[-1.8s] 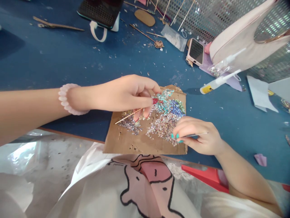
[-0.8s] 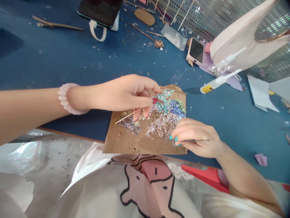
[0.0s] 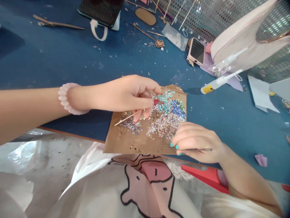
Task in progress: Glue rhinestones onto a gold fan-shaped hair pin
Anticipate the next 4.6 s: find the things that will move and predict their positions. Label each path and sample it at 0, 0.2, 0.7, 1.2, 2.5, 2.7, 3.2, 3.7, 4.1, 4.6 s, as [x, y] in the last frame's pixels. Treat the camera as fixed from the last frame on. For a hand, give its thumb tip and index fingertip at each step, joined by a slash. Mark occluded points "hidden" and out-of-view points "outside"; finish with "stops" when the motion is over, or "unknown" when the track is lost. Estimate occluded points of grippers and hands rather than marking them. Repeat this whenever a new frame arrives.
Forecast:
left hand: [157, 105]/[172, 101] [155, 105]/[172, 101] [155, 107]/[171, 101] [154, 106]/[168, 104] [161, 106]/[169, 98] [162, 106]/[168, 98] [156, 107]/[171, 97] [158, 106]/[169, 96] [158, 107]/[169, 96] [157, 108]/[168, 99]
right hand: [177, 152]/[177, 153] [176, 153]/[176, 154] [176, 152]/[176, 154] [175, 153]/[175, 153] [174, 152]/[173, 153] [175, 151]/[175, 153] [173, 149]/[173, 150] stops

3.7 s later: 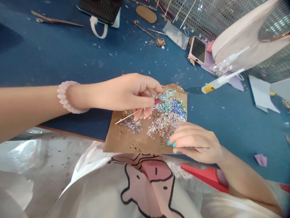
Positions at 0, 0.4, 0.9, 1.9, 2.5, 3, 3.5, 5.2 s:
gold fan-shaped hair pin with rhinestones: [137, 111] [137, 112] [137, 113] [137, 115] [137, 114] [137, 114] [137, 115] [152, 122]
metal tweezers: [187, 147] [186, 149] [186, 149] [186, 149] [186, 150] [185, 151] [188, 149] [200, 145]
left hand: [159, 105]/[170, 95] [159, 106]/[170, 95] [158, 107]/[169, 98] [153, 106]/[163, 102] [155, 104]/[162, 101] [153, 105]/[162, 102] [156, 107]/[165, 102] [141, 123]/[163, 122]
right hand: [174, 151]/[172, 149] [173, 153]/[173, 152] [174, 151]/[173, 151] [173, 152]/[173, 151] [173, 152]/[173, 153] [173, 152]/[173, 154] [175, 152]/[175, 152] [181, 143]/[182, 143]

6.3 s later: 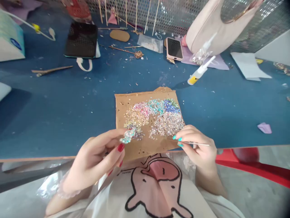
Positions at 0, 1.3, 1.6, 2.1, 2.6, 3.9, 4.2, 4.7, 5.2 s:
gold fan-shaped hair pin with rhinestones: [128, 136] [130, 137] [130, 137] [131, 137] stops
metal tweezers: [190, 143] [189, 144] [189, 143] [190, 144] [182, 148] [189, 143] [189, 142] [189, 135] [188, 131]
right hand: [179, 142]/[179, 143] [177, 141]/[178, 143] [177, 141]/[177, 142] [177, 141]/[178, 143] [175, 160]/[171, 158] [180, 142]/[178, 144] [180, 141]/[178, 143] [180, 136]/[179, 137] [180, 134]/[180, 133]

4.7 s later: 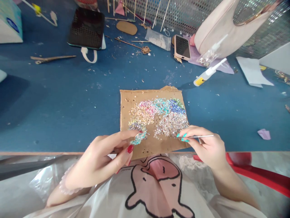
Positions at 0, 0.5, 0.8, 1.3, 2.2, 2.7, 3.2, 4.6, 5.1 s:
gold fan-shaped hair pin with rhinestones: [139, 137] [139, 138] [139, 138] [139, 137] [144, 139] [151, 141] [155, 146] stops
metal tweezers: [195, 137] [194, 133] [198, 148] [195, 146] [196, 148] [195, 148] [195, 147] [188, 153] [188, 153]
left hand: [127, 146]/[140, 137] [127, 146]/[140, 136] [127, 145]/[140, 136] [127, 147]/[140, 136] [131, 145]/[147, 135] [131, 148]/[148, 139] [136, 149]/[153, 139] [140, 148]/[153, 139] [140, 147]/[153, 139]
right hand: [185, 137]/[185, 138] [185, 136]/[185, 134] [187, 146]/[186, 147] [186, 145]/[185, 147] [185, 147]/[184, 148] [185, 147]/[183, 148] [185, 146]/[184, 147] [175, 151]/[174, 150] [175, 152]/[174, 151]

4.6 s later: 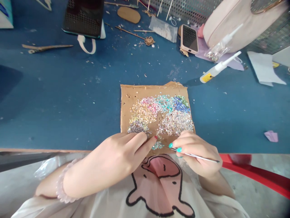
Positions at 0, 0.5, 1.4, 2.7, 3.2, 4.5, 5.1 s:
metal tweezers: [193, 155] [192, 155] [192, 157] [193, 158] [198, 169] [193, 168] [208, 177]
right hand: [178, 152]/[178, 152] [178, 153]/[177, 153] [177, 154]/[176, 153] [177, 154]/[178, 155] [180, 159]/[185, 164] [178, 159]/[186, 166] [193, 169]/[197, 174]

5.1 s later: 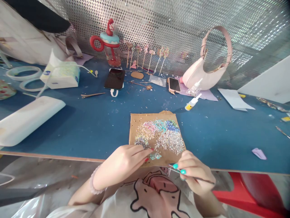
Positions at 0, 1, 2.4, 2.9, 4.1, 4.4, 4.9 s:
metal tweezers: [191, 176] [176, 131] [176, 124] [172, 121] [172, 121] [175, 124] [173, 146]
right hand: [182, 173]/[183, 172] [171, 132]/[170, 132] [170, 125]/[168, 125] [168, 122]/[166, 122] [168, 122]/[166, 123] [169, 125]/[167, 127] [167, 148]/[165, 150]

